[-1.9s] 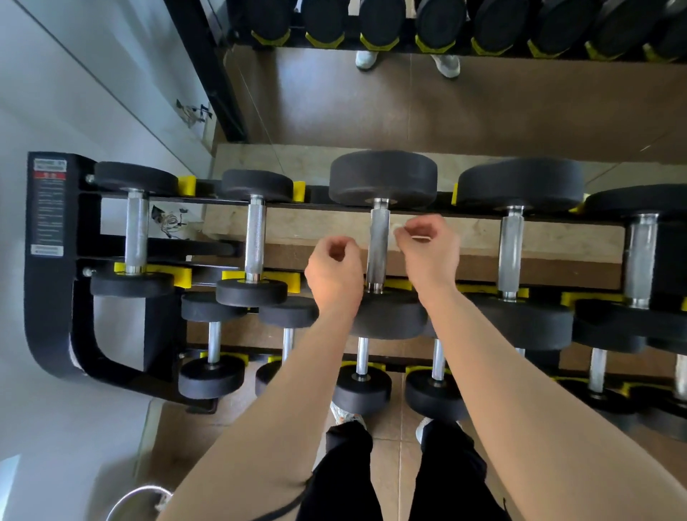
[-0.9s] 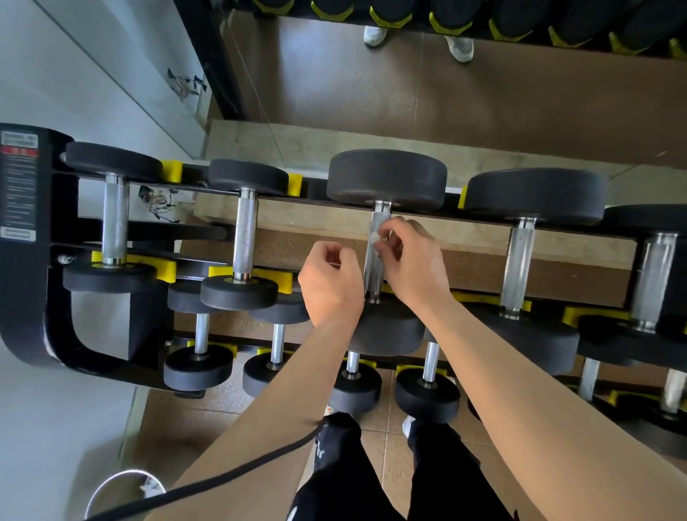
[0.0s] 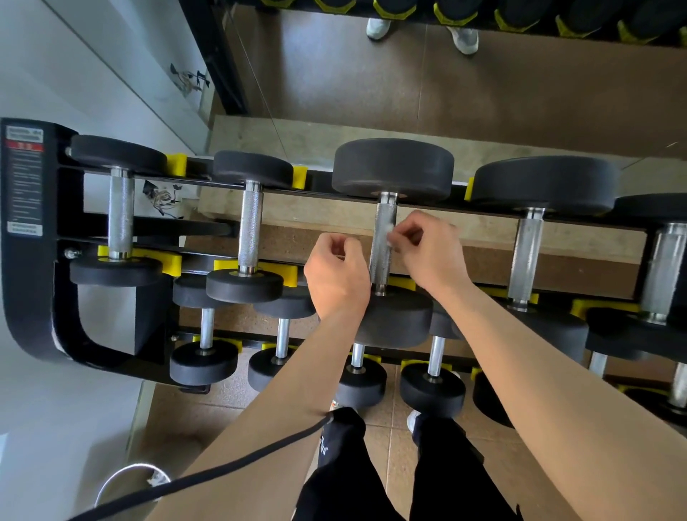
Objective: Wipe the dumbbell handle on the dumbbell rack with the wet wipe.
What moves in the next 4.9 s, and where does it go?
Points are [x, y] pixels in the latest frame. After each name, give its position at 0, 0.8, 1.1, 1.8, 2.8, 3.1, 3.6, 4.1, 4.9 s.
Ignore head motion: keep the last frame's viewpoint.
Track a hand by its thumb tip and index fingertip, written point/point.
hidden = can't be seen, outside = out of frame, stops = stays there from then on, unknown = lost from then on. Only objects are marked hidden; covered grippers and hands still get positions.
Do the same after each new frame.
small white wet wipe: [389, 235] [378, 234] [371, 262] [398, 227] [319, 306] [238, 294] [226, 211] [245, 205] [246, 208]
left hand: [347, 242]/[356, 243] [345, 241]/[355, 246] [345, 243]/[356, 247] [351, 244]/[362, 244] [330, 311]/[321, 297] [241, 291]/[238, 285] [221, 208]/[223, 202] [242, 202]/[243, 202] [242, 205]/[246, 204]
right hand: [387, 233]/[390, 236] [379, 236]/[381, 236] [373, 262]/[377, 259] [399, 221]/[399, 218] [331, 315]/[322, 315] [293, 288]/[283, 285] [263, 247]/[258, 242] [267, 253]/[257, 248] [271, 253]/[257, 253]

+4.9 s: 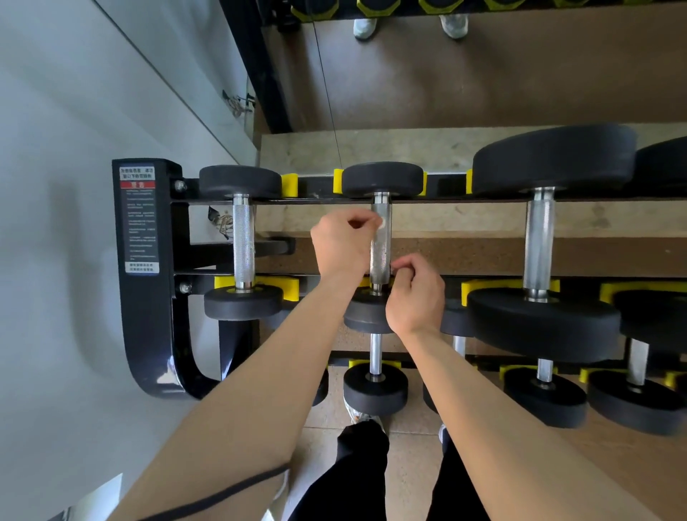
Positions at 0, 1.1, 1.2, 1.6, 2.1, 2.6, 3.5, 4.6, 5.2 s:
small white wet wipe: [380, 222] [380, 249] [381, 275] [381, 261] [387, 255] [388, 214] [375, 237] [391, 219] [393, 228]
left hand: [375, 219]/[379, 218] [377, 250]/[376, 248] [377, 274]/[374, 272] [377, 259]/[374, 259] [384, 256]/[383, 249] [343, 245]/[353, 240] [333, 243]/[353, 252] stops
right hand: [407, 267]/[393, 268] [410, 266]/[394, 269] [411, 267]/[394, 270] [411, 267]/[395, 270] [389, 250]/[385, 246] [388, 211]/[387, 207] [382, 243]/[380, 243] [392, 213]/[391, 212] [396, 222]/[393, 214]

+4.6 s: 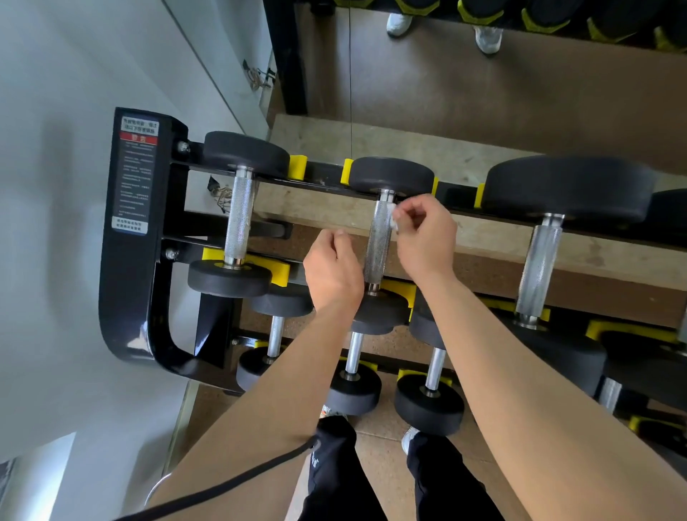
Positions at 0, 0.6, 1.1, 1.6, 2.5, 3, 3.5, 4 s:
small white wet wipe: [395, 219] [396, 229] [386, 267] [391, 233] [363, 290] [264, 300] [224, 191] [233, 188]
left hand: [334, 235]/[351, 248] [336, 234]/[353, 247] [337, 232]/[352, 248] [337, 233]/[355, 246] [353, 284]/[365, 277] [263, 293]/[261, 285] [221, 182]/[219, 180] [228, 187]/[232, 183]
right hand: [397, 213]/[397, 212] [399, 223]/[397, 215] [380, 281]/[385, 260] [390, 237]/[390, 229] [364, 288]/[364, 283] [278, 290]/[263, 286] [255, 232]/[248, 228] [262, 244]/[249, 241]

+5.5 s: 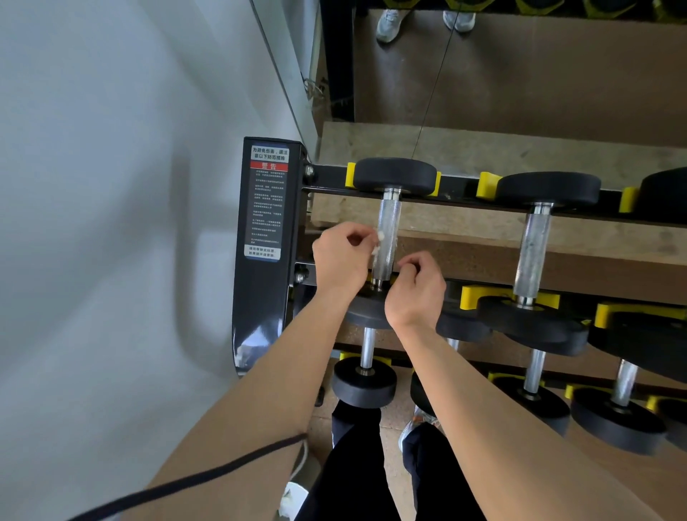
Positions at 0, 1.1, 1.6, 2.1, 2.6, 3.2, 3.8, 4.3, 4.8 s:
small white wet wipe: [378, 241] [387, 255] [376, 217] [382, 221] [373, 240] [377, 271] [384, 242] [388, 260] [397, 240]
left hand: [373, 235]/[377, 234] [381, 261]/[383, 253] [339, 243]/[349, 237] [333, 241]/[345, 240] [332, 239]/[345, 241] [330, 239]/[343, 240] [330, 239]/[345, 241] stops
right hand: [412, 265]/[399, 266] [385, 264]/[384, 244] [386, 221]/[383, 211] [398, 233]/[384, 210] [387, 252]/[375, 236] [388, 281]/[380, 278] [392, 244]/[386, 238] [390, 266]/[387, 262] [397, 243]/[396, 240]

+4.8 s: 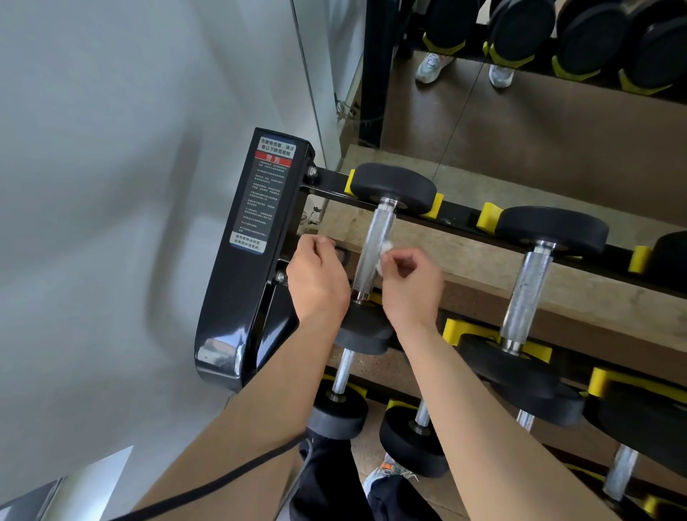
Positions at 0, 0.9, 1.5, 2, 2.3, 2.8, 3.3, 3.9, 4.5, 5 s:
small white wet wipe: [384, 252] [394, 226] [385, 249] [372, 277] [362, 267] [359, 261] [359, 262] [358, 263] [359, 262] [352, 262]
left hand: [316, 238]/[335, 244] [319, 238]/[338, 243] [321, 238]/[338, 244] [370, 282]/[378, 261] [350, 257]/[356, 247] [346, 253]/[350, 247] [348, 253]/[351, 247] [346, 253]/[350, 249] [348, 255]/[351, 249] [339, 257]/[345, 250]
right hand: [384, 256]/[383, 253] [401, 225]/[403, 215] [385, 250]/[385, 247] [377, 274]/[373, 267] [390, 252]/[389, 245] [386, 244]/[383, 250] [389, 256]/[388, 261] [390, 260]/[394, 261] [378, 251]/[379, 244] [377, 266]/[373, 271]

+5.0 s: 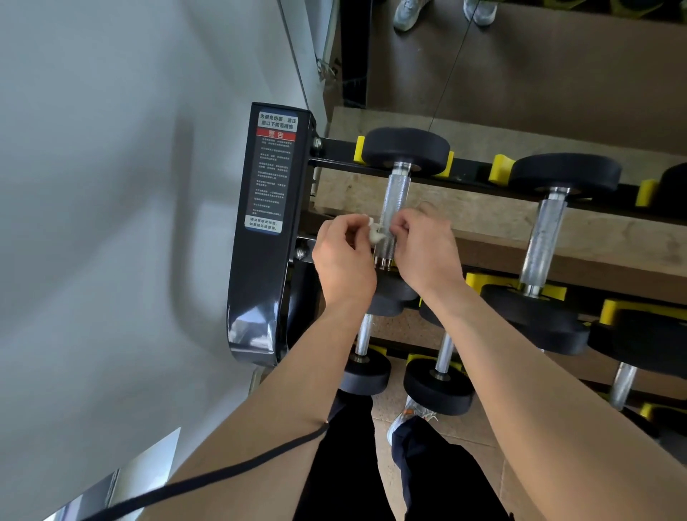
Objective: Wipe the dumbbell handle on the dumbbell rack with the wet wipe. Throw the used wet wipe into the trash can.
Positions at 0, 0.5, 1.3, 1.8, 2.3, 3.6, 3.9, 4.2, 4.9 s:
small white wet wipe: [376, 231] [359, 258] outside outside outside hidden hidden hidden hidden
left hand: [362, 227]/[367, 220] [339, 247]/[348, 238] outside outside outside outside outside outside outside
right hand: [399, 231]/[396, 237] [419, 248]/[409, 247] [469, 514]/[462, 513] outside outside outside outside/[255, 517] [253, 519]/[259, 520] outside

